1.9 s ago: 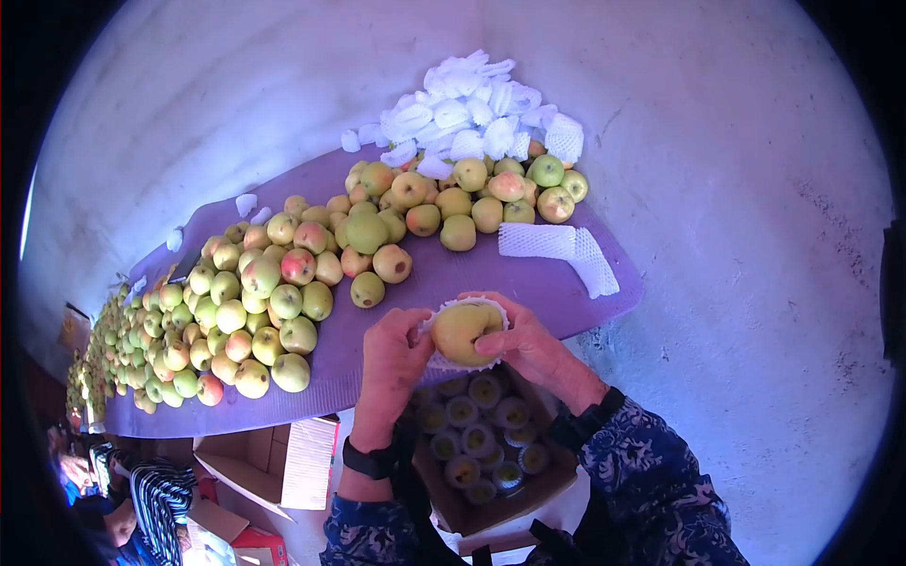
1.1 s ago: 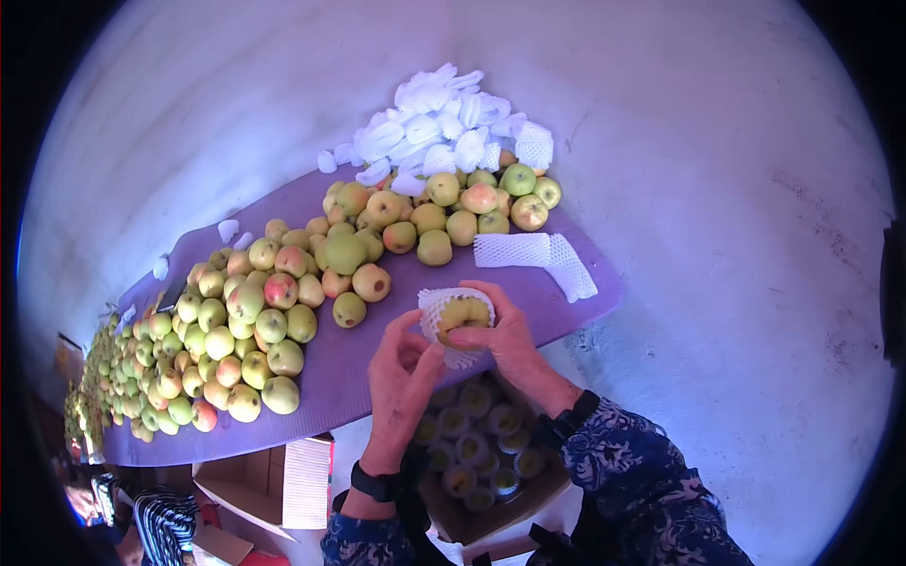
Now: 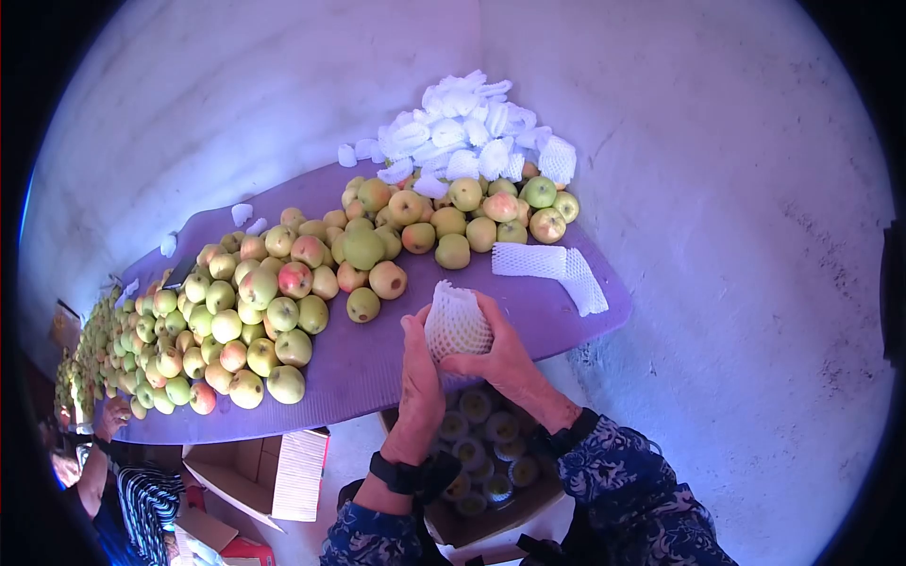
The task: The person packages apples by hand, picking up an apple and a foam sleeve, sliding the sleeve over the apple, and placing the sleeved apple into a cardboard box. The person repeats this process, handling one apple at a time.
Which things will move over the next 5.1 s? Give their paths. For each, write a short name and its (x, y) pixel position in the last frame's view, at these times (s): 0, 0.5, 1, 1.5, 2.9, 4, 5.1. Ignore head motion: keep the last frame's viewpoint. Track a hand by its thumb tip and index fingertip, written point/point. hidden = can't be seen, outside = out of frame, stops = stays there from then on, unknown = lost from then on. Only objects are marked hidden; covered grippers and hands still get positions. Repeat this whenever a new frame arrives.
yellow-green apple: (459, 330) (443, 349) (422, 338) (428, 340) (472, 348) (452, 341) (447, 339)
white foam net sleeve: (457, 324) (441, 348) (423, 336) (429, 337) (462, 346) (452, 344) (449, 342)
left hand: (399, 313)/(442, 300) (402, 318)/(449, 306) (377, 320)/(416, 309) (386, 322)/(411, 312) (438, 324)/(469, 316) (406, 315)/(451, 305) (402, 320)/(441, 307)
right hand: (443, 367)/(460, 295) (442, 396)/(444, 308) (444, 378)/(460, 323) (453, 377)/(459, 368) (458, 375)/(460, 317) (492, 345)/(487, 315) (488, 341)/(485, 317)

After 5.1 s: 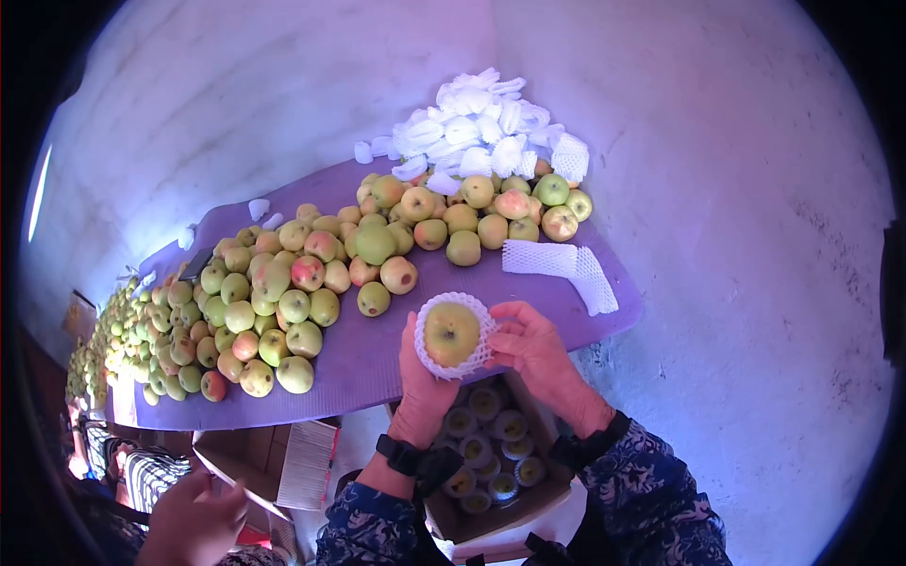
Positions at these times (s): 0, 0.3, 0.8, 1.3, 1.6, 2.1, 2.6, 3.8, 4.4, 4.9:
yellow-green apple: (452, 334) (450, 334) (445, 340) (387, 338) (391, 339) (408, 348) (434, 354) (467, 348) (482, 381) (494, 374)
white foam net sleeve: (453, 337) (452, 337) (446, 342) (387, 341) (392, 343) (409, 351) (435, 357) (462, 350) (475, 381) (488, 371)
left hand: (408, 314)/(447, 303) (419, 326)/(455, 309) (441, 341)/(445, 313) (345, 330)/(382, 321) (347, 332)/(384, 323) (366, 327)/(404, 317) (390, 328)/(428, 321) (420, 320)/(456, 315) (438, 354)/(464, 344) (460, 340)/(476, 333)
right hand: (491, 337)/(490, 313) (472, 365)/(491, 294) (467, 380)/(486, 291) (586, 243)/(541, 238) (613, 214)/(556, 207) (527, 276)/(496, 276) (498, 351)/(502, 322) (489, 360)/(509, 318) (507, 387)/(507, 346) (491, 382)/(494, 344)

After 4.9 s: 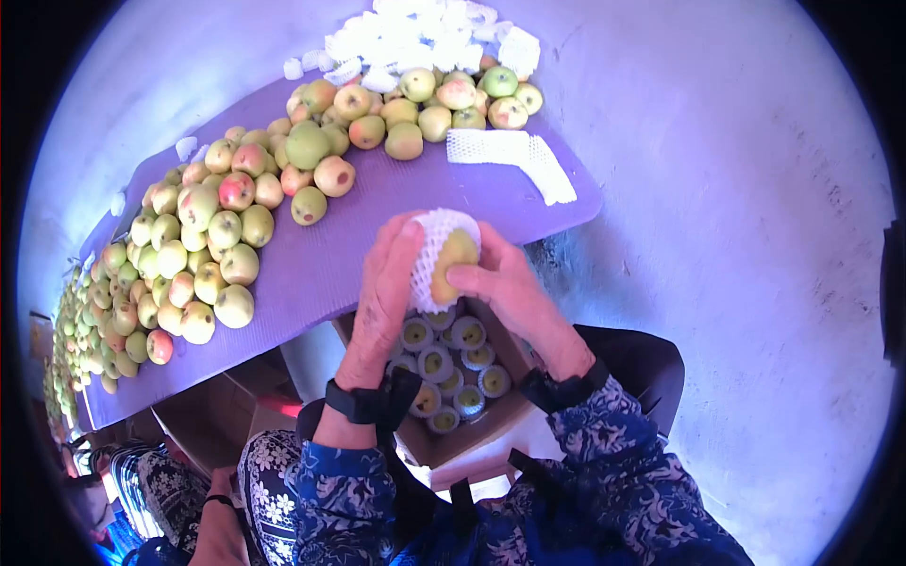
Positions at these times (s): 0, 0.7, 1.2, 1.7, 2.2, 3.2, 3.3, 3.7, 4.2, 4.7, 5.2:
yellow-green apple: (450, 263) (468, 339) (475, 376) (483, 369) (485, 377) (490, 371) (491, 372) (488, 375) (491, 368) (493, 370) (488, 376)
white foam net sleeve: (443, 260) (464, 340) (474, 376) (482, 369) (485, 377) (489, 373) (491, 373) (488, 375) (490, 367) (492, 370) (488, 376)
left hand: (407, 225)/(425, 218) (300, 189)/(342, 187) (300, 190)/(341, 190) (316, 184)/(357, 187) (473, 343)/(468, 346) (483, 339)/(489, 328) (483, 341)/(489, 330) (476, 346)/(488, 319) (480, 340)/(485, 317) (475, 340)/(482, 315) (473, 341)/(482, 313)
right hand: (449, 271)/(446, 230) (467, 337)/(468, 329) (471, 373)/(480, 366) (479, 363)/(488, 368) (481, 369)/(490, 370) (490, 364)/(488, 370) (491, 364)/(489, 372) (488, 369)/(489, 379) (488, 363)/(496, 365) (489, 365)/(507, 365) (478, 387)/(503, 374)

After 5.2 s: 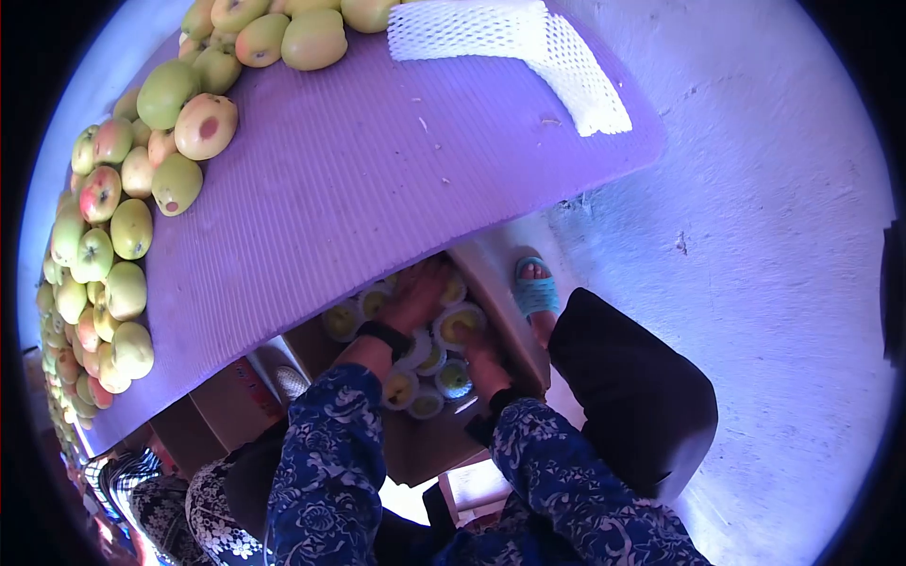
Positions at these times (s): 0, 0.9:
left hand: (436, 301)/(448, 266) (400, 273)/(380, 250)
right hand: (448, 341)/(478, 322) (450, 323)/(472, 321)

